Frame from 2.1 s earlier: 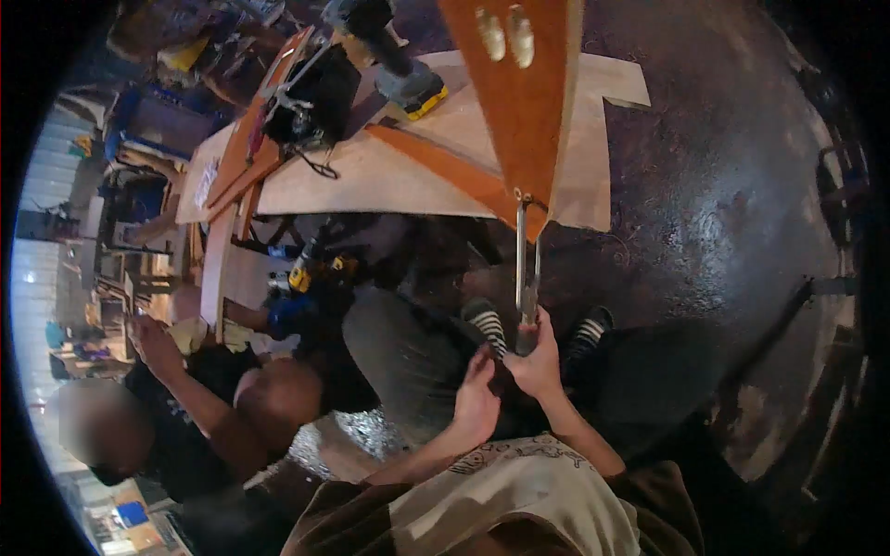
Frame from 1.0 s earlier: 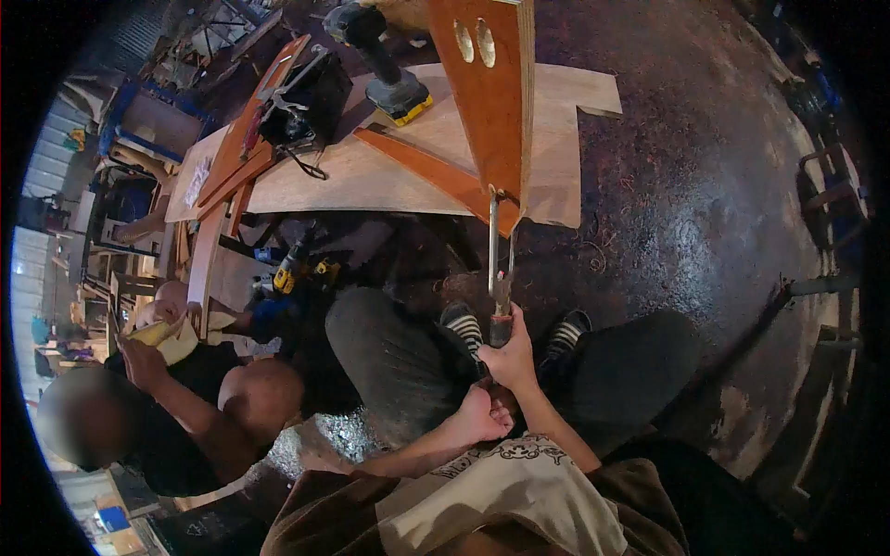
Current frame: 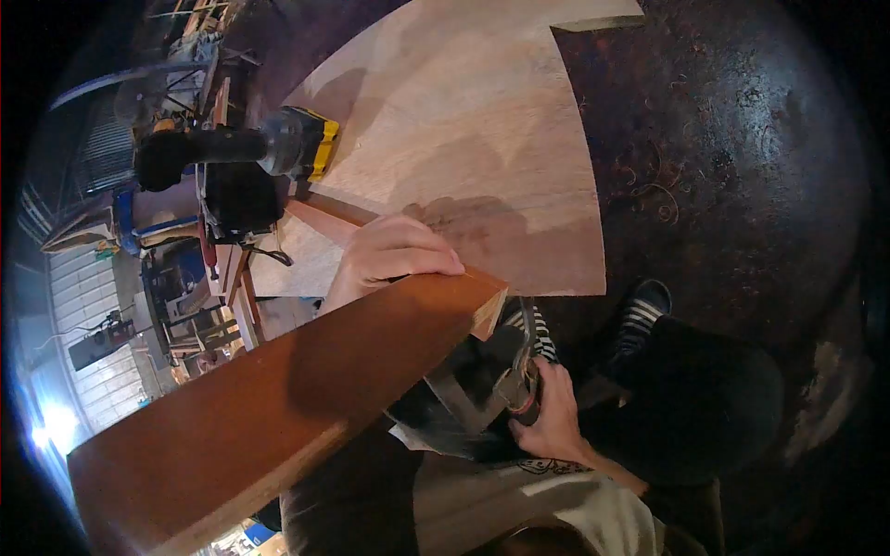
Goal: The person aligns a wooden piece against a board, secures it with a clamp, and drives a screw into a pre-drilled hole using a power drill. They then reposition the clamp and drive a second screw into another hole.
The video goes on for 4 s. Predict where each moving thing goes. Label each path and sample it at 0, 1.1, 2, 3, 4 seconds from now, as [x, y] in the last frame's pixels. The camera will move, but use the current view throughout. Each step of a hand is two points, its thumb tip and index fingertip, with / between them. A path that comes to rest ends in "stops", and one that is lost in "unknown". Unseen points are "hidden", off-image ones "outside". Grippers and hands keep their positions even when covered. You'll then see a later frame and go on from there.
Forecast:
metal locking C-clamp: [512, 389] [508, 390] [507, 389] [514, 369] [515, 357]
tapered wooden piece with pocket holes: [299, 396] [304, 378] [299, 374] [271, 199] [271, 199]
narrow orange wooden board: [327, 221] [325, 221] [323, 224] [375, 248] [375, 248]
left hand: [431, 291]/[452, 259] [441, 290]/[455, 264] [438, 289]/[454, 263] [532, 449]/[548, 438] [539, 428]/[545, 434]

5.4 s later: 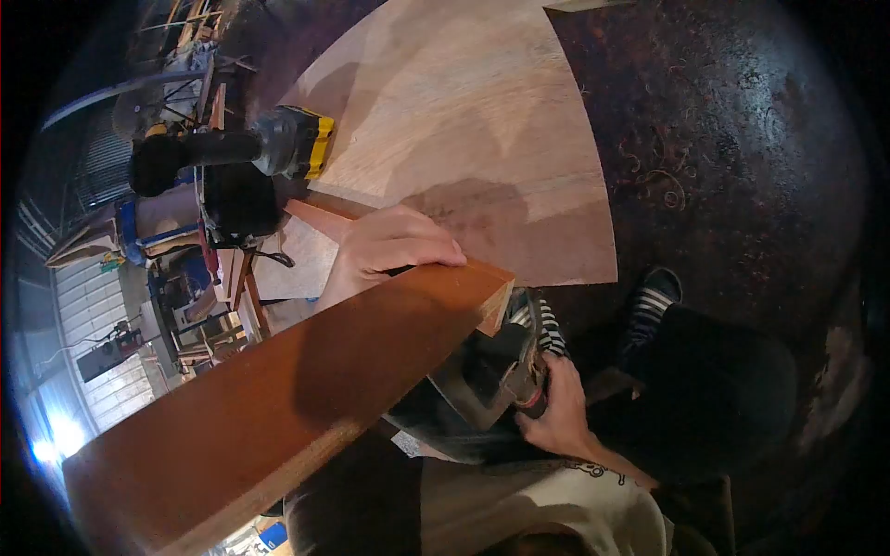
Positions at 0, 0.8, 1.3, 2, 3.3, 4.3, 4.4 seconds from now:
metal locking C-clamp: [517, 382] [516, 381] [517, 382] [518, 363] [526, 356] [517, 377] [517, 379]
tapered wooden piece with pocket holes: [299, 389] [304, 381] [284, 376] [249, 240] [249, 240] [251, 356] [259, 380]
narrow orange wooden board: [323, 220] [322, 219] [318, 222] hidden [373, 239] [318, 231] [319, 227]
left hand: [441, 283]/[456, 257] [438, 277]/[452, 251] [427, 276]/[455, 248] [416, 388]/[392, 353] [546, 428]/[556, 426] [382, 245]/[361, 190] [424, 270]/[442, 239]
right hand: [519, 407]/[542, 351] [515, 405]/[538, 351] [517, 405]/[541, 356] [524, 405]/[538, 365] [522, 409]/[536, 374] [512, 407]/[533, 369] [511, 406]/[534, 364]

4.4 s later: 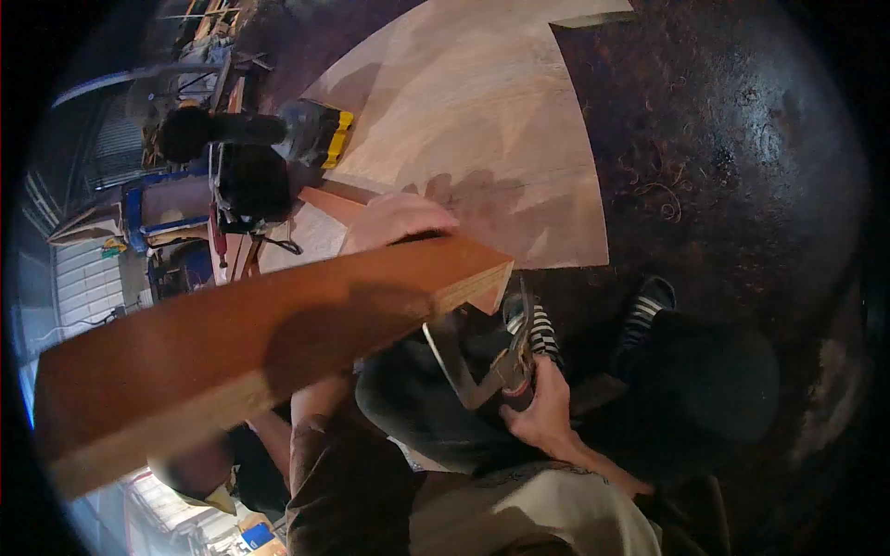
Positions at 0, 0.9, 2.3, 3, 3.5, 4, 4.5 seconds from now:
metal locking C-clamp: [509, 368] [506, 373] [513, 343] [521, 340] [521, 337] [536, 334] [539, 334]
tapered wooden piece with pocket holes: [264, 341] [307, 326] [231, 344] [231, 344] [231, 344] [231, 344] [333, 190]
narrow orange wooden board: [334, 207] [334, 203] [385, 189] [385, 189] [385, 189] [385, 189] [361, 189]
left hand: [428, 248]/[446, 222] [440, 258]/[452, 236] [365, 334]/[343, 301] [529, 422]/[538, 419] [534, 406]/[540, 415] [365, 316]/[313, 268] [435, 273]/[438, 256]

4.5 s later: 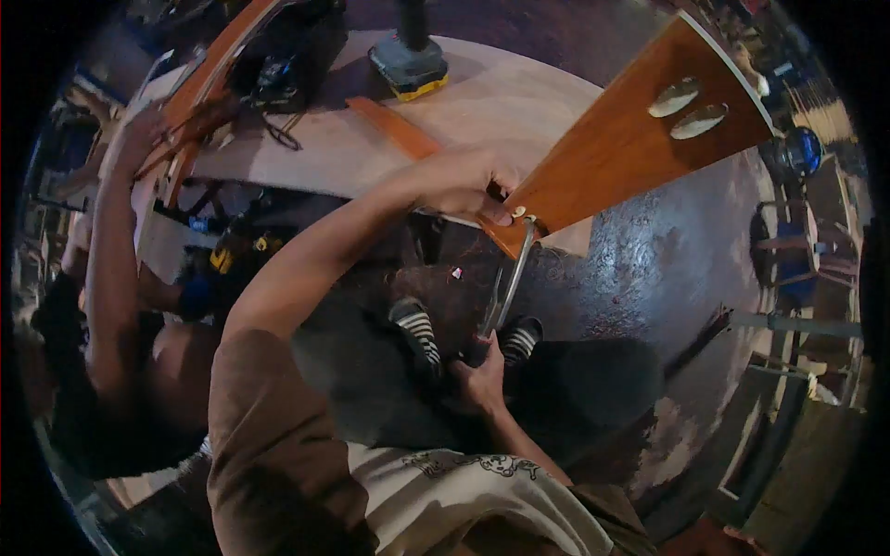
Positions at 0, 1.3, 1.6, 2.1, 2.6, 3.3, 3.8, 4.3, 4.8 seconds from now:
metal locking C-clamp: [494, 313] [457, 334] [463, 321] [484, 320] [468, 308] [484, 316] stops
tapered wooden piece with pocket holes: [626, 150] [585, 169] [619, 162] [619, 162] [619, 162] [619, 162] [619, 162] [615, 154] [615, 137]
narrow orange wooden board: [406, 135] [401, 127] [413, 140] [432, 163] [432, 163] [432, 163] [406, 139] stops
left hand: [502, 220]/[509, 210] [495, 209]/[501, 206] [496, 199]/[502, 170] [263, 108]/[268, 79] [297, 118]/[303, 114] [267, 129]/[289, 120] [492, 217]/[496, 181] [498, 233]/[498, 194] [496, 215]/[509, 205]
right hand: [451, 355]/[469, 329] [443, 358]/[469, 328] [443, 357]/[467, 329] [453, 357]/[473, 332] [456, 358]/[474, 335] [453, 359]/[472, 334] [486, 349]/[499, 322] [519, 255]/[545, 223] [536, 247]/[546, 227]

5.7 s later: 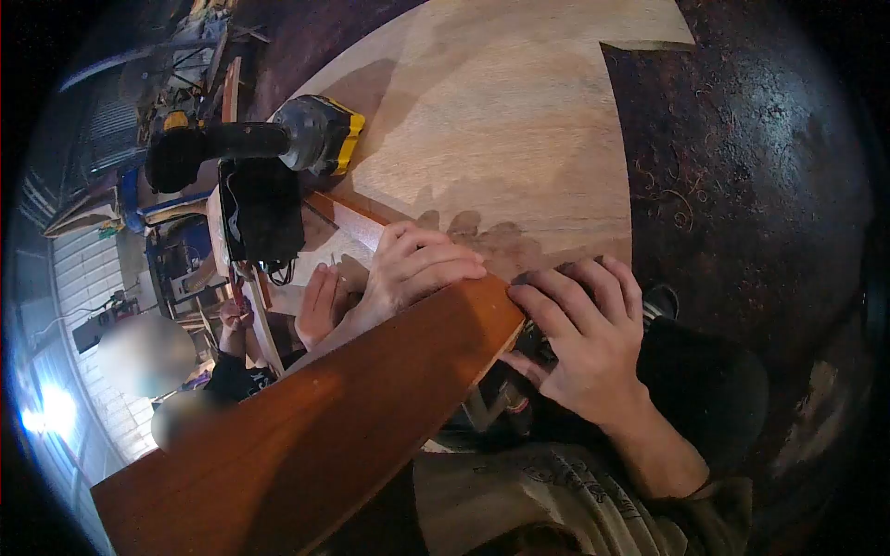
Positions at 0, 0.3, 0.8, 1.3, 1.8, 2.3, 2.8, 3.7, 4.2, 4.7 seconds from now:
metal locking C-clamp: [503, 400] [503, 400] [503, 400] [519, 390] [522, 391] [512, 411] [525, 393] [512, 417] [523, 415] [526, 424]
tapered wooden piece with pocket holes: [320, 417] [312, 424] [249, 382] [326, 451] stops
narrow orange wooden board: [355, 222] [352, 223] [377, 221] [401, 220] stops
left hand: [462, 286]/[478, 264] [462, 284]/[481, 263] [469, 320]/[481, 279] [512, 438]/[506, 413] [530, 435]/[502, 396] [534, 426]/[508, 386] [535, 428]/[512, 390] [528, 435]/[516, 394] [536, 436]/[529, 400] [541, 441]/[539, 412]
right hand: [518, 345]/[525, 288] [522, 340]/[525, 290] [513, 362]/[530, 301] [548, 384]/[537, 375] [558, 398]/[546, 384] [537, 419]/[533, 399] [565, 398]/[560, 389] [540, 447]/[546, 361] [525, 442]/[544, 368] [525, 440]/[547, 394]

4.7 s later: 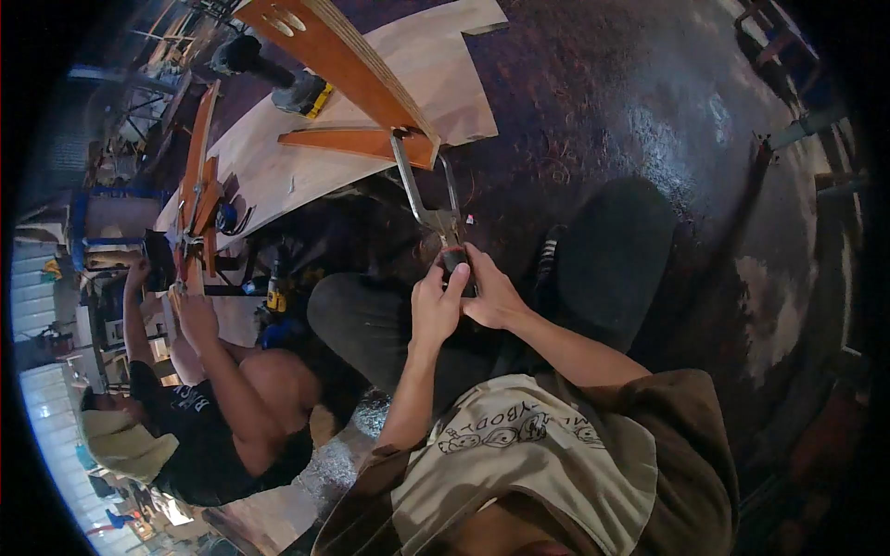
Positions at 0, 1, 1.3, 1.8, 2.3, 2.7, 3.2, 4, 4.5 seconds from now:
metal locking C-clamp: [445, 229] [453, 223] [449, 220] [466, 199] [472, 202] [470, 227] [467, 252] stops
tapered wooden piece with pocket holes: [348, 69] [345, 72] [343, 72] [351, 47] [374, 47] [307, 71] [329, 101] [335, 108] [326, 120]
narrow orange wooden board: [348, 142] [315, 138] [315, 138] [321, 131] [318, 129] [320, 125] [324, 120] stops
left hand: [465, 261]/[459, 256] [410, 156]/[405, 122] [419, 161]/[410, 120] [414, 129]/[406, 100] [398, 122]/[402, 105] [402, 124]/[406, 107] [398, 125]/[402, 117] stops
right hand: [455, 294]/[462, 242] [483, 286]/[488, 235] [475, 285]/[484, 234] [491, 252]/[486, 214] [478, 255]/[485, 215] [477, 251]/[484, 206] [474, 251]/[477, 207] stops

